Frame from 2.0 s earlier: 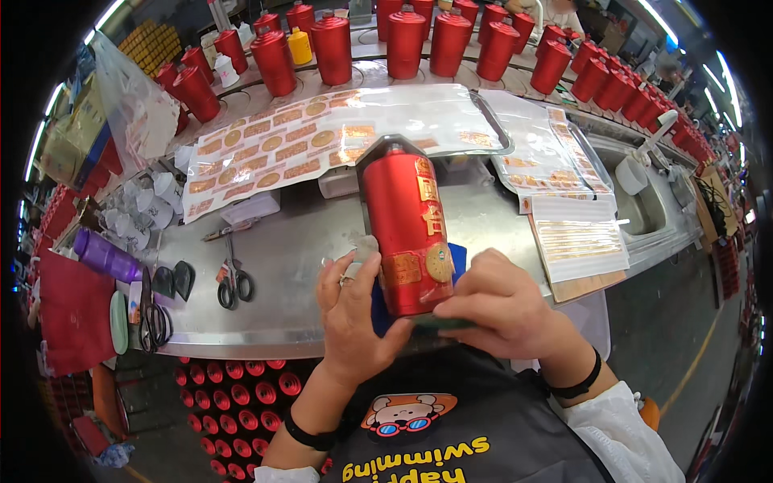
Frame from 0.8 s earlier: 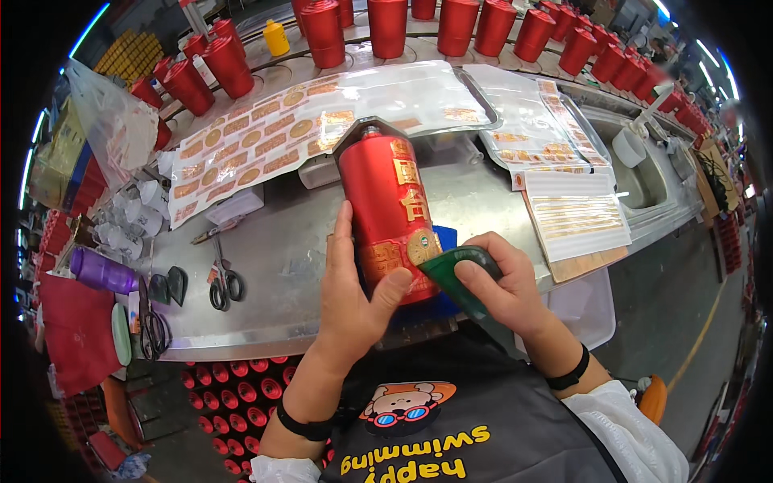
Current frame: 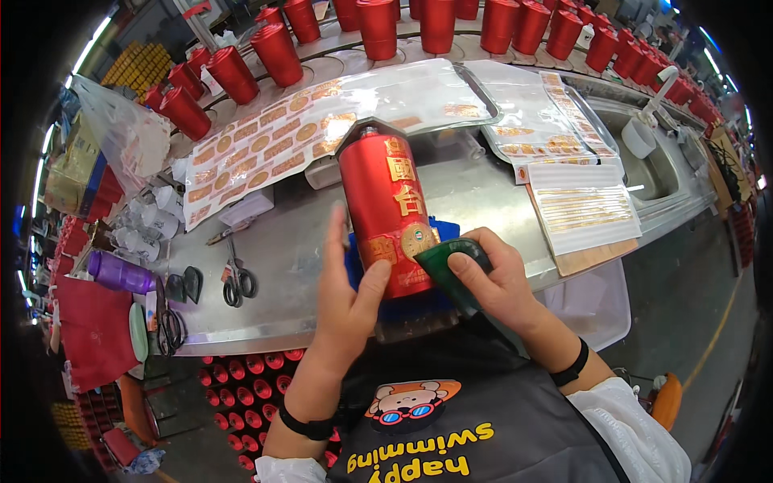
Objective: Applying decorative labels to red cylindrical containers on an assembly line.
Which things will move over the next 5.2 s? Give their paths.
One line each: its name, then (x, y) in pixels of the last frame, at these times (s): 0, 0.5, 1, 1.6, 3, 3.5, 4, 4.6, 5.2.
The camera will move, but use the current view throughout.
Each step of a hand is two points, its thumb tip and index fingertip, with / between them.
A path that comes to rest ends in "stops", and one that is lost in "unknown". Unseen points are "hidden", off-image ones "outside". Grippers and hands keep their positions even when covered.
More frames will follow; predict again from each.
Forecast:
dark green scraper: (449, 266) (445, 264) (445, 264) (463, 267) (439, 280) (439, 289) (440, 287) (433, 288) (457, 207)
left hand: (385, 265)/(341, 210) (380, 315)/(390, 287) (388, 314)/(394, 284) (392, 294)/(356, 236) (360, 271)/(356, 247) (344, 264)/(343, 229) (338, 251)/(344, 232) (359, 253)/(353, 256) (351, 258)/(348, 263)
right hand: (449, 260)/(455, 251) (447, 258)/(451, 249) (445, 259)/(451, 250) (457, 255)/(460, 248) (462, 288)/(452, 267) (463, 305)/(443, 288) (462, 307)/(443, 285) (455, 303)/(440, 286) (456, 250)/(439, 217)

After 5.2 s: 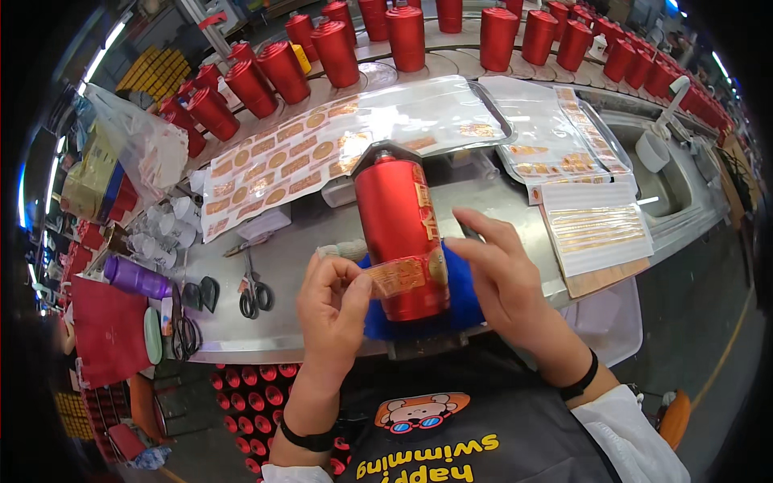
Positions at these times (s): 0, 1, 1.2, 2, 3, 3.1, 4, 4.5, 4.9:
left hand: (365, 278)/(362, 284) (365, 276)/(365, 277) (367, 277)/(365, 281) (369, 270)/(372, 278) (384, 271)/(376, 265) (385, 271)/(377, 265) (389, 269)/(375, 264) (438, 327)/(405, 279) (412, 326)/(379, 282)
right hand: (467, 273)/(450, 242) (407, 267)/(434, 201) (416, 260)/(434, 201) (417, 261)/(432, 200) (415, 267)/(437, 199) (416, 267)/(437, 199) (420, 283)/(437, 200) (425, 277)/(441, 195) (428, 277)/(445, 197)

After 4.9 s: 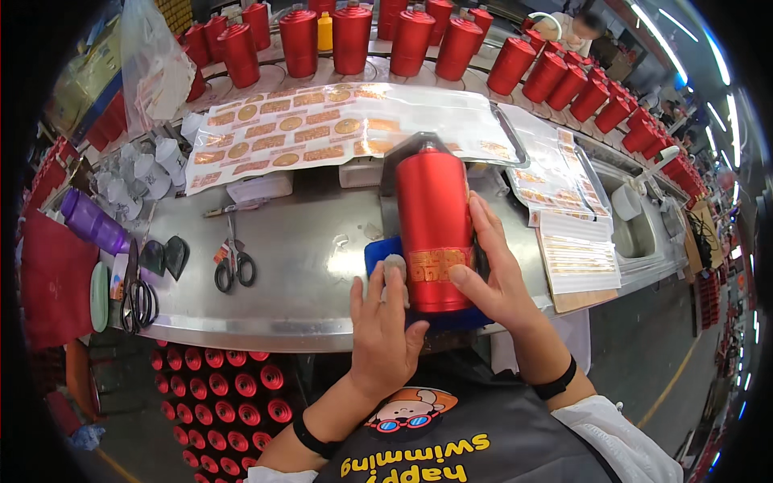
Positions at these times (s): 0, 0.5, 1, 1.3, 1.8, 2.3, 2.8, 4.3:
dark green scraper: hidden (465, 261) (471, 191) (463, 217) (477, 278) (475, 257) (476, 256) (493, 217)
left hand: (428, 321)/(400, 271) (417, 314)/(400, 266) (426, 312)/(392, 256) (436, 307)/(389, 243) (428, 308)/(381, 246) (439, 313)/(458, 280) (417, 323)/(409, 284) (426, 302)/(389, 232)
right hand: (450, 273)/(473, 200) (475, 257)/(471, 228) (462, 235)/(460, 211) (464, 228)/(466, 216) (470, 287)/(470, 265) (475, 245)/(469, 247) (477, 241)/(467, 242) (480, 222)/(486, 206)

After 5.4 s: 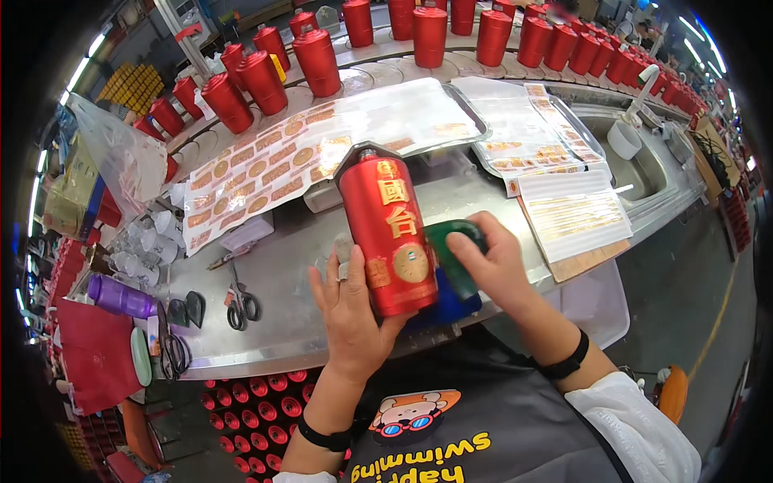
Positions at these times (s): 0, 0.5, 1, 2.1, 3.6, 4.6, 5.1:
dark green scraper: (455, 249) (449, 253) hidden (484, 245) (484, 245) (484, 245) hidden
left hand: (416, 306)/(355, 250) (421, 327)/(390, 274) (421, 312)/(364, 242) (392, 273)/(375, 229) (420, 254)/(361, 203) (399, 249)/(356, 200) (411, 260)/(359, 202)
right hand: (445, 246)/(452, 240) (442, 254)/(447, 242) (464, 245)/(449, 213) (458, 264)/(447, 257) (450, 257)/(457, 256) (441, 259)/(449, 257) (436, 261)/(444, 260)

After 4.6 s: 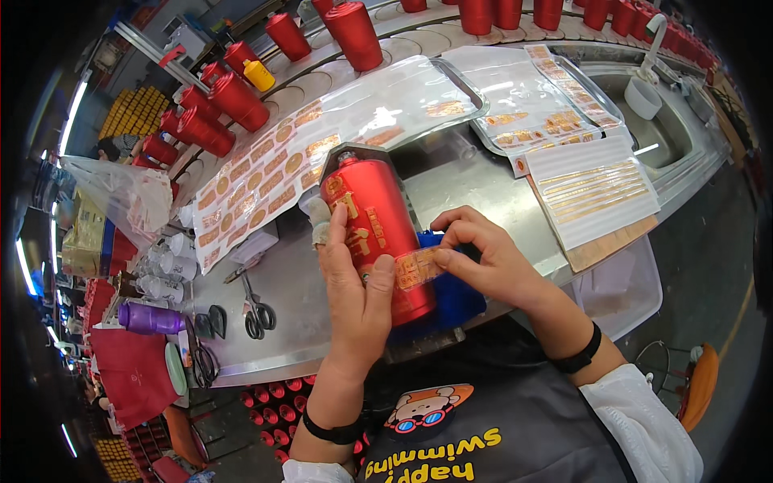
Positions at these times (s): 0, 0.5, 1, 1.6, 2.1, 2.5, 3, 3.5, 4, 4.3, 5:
dark green scraper: (467, 251) hidden hidden hidden hidden hidden hidden hidden (396, 243) (392, 232) (438, 248)
left hand: (387, 257)/(339, 209) (403, 266)/(342, 211) (399, 267)/(338, 213) (407, 267)/(340, 209) (401, 265)/(338, 209) (401, 266)/(340, 210) (406, 323)/(354, 275) (399, 322)/(410, 304) (409, 319)/(429, 299) (411, 317)/(429, 302) (407, 309)/(383, 267)
right hand: (438, 259)/(449, 255) (434, 261)/(444, 258) (433, 263)/(443, 259) (431, 264)/(442, 260) (432, 267)/(433, 259) (418, 316)/(419, 248) (424, 316)/(416, 251) (428, 314)/(419, 251) (409, 246)/(393, 218) (400, 243)/(385, 218) (432, 235)/(435, 224)

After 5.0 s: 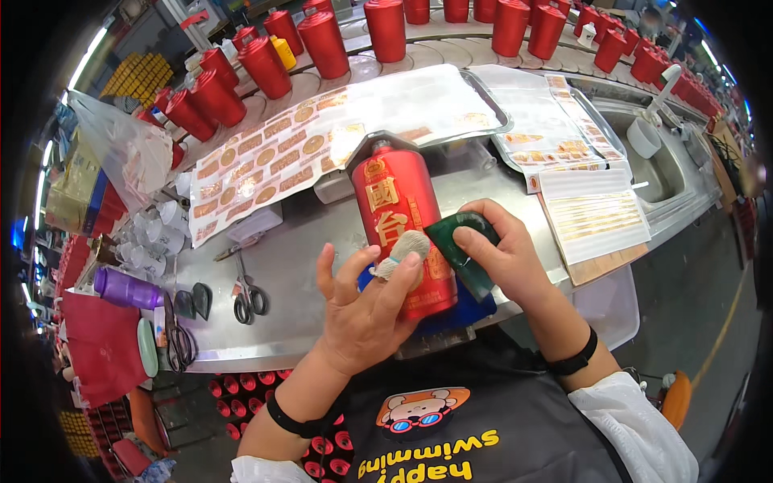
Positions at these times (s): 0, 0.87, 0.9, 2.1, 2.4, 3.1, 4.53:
dark green scraper: (461, 246) (463, 250) (464, 249) (462, 252) (470, 252) (474, 253) (447, 266)
left hand: (417, 306)/(409, 258) (398, 251)/(364, 215) (398, 253)/(366, 216) (453, 314)/(390, 239) (440, 315)/(376, 249) (421, 307)/(399, 264) (408, 271)/(366, 224)
right hand: (455, 234)/(456, 224) (460, 236)/(457, 228) (460, 237)/(457, 228) (460, 239)/(457, 228) (470, 239)/(466, 226) (473, 242)/(471, 228) (448, 260)/(449, 242)

